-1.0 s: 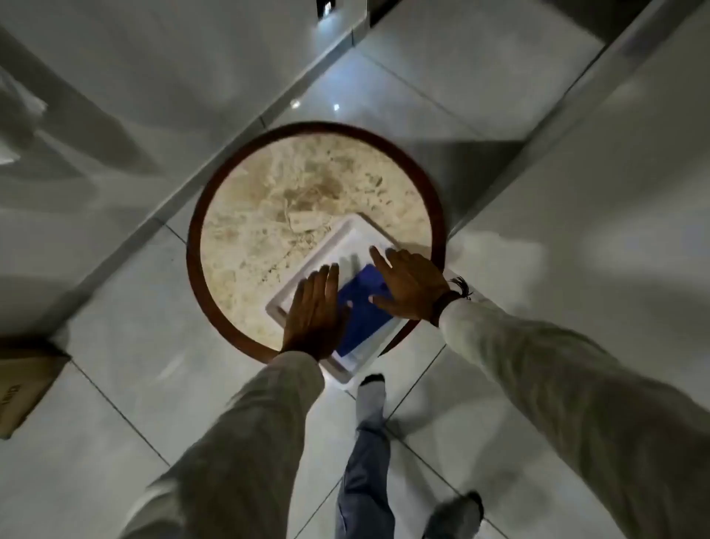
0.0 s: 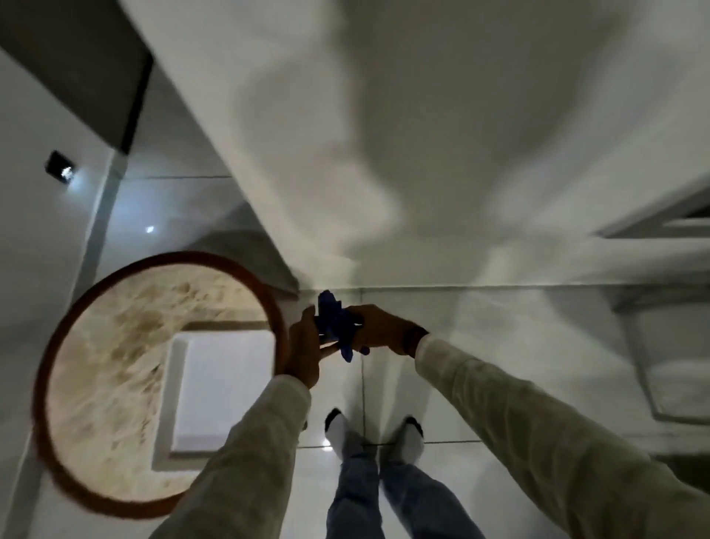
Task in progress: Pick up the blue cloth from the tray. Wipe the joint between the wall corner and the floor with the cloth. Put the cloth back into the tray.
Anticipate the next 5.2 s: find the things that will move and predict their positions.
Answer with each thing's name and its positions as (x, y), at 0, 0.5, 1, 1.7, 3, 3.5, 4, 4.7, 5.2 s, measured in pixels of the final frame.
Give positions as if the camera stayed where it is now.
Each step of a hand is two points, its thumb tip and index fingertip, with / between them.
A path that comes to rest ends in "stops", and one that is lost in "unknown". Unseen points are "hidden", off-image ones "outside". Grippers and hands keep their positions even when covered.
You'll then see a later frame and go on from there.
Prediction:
blue cloth: (335, 325) (443, 318) (402, 308) (393, 295) (410, 295) (430, 295) (417, 293) (430, 300) (318, 329)
left hand: (314, 310)/(333, 314) (421, 303)/(417, 290) (410, 289)/(426, 277) (407, 284)/(426, 277) (406, 284)/(426, 279) (406, 283)/(426, 278) (405, 282)/(425, 278) (420, 314)/(425, 291) (297, 347)/(300, 332)
right hand: (354, 347)/(343, 336) (446, 330)/(444, 319) (400, 314)/(404, 308) (387, 294)/(393, 294) (400, 297)/(404, 295) (426, 296)/(430, 292) (412, 293)/(415, 293) (427, 308)/(425, 296) (352, 322)/(339, 317)

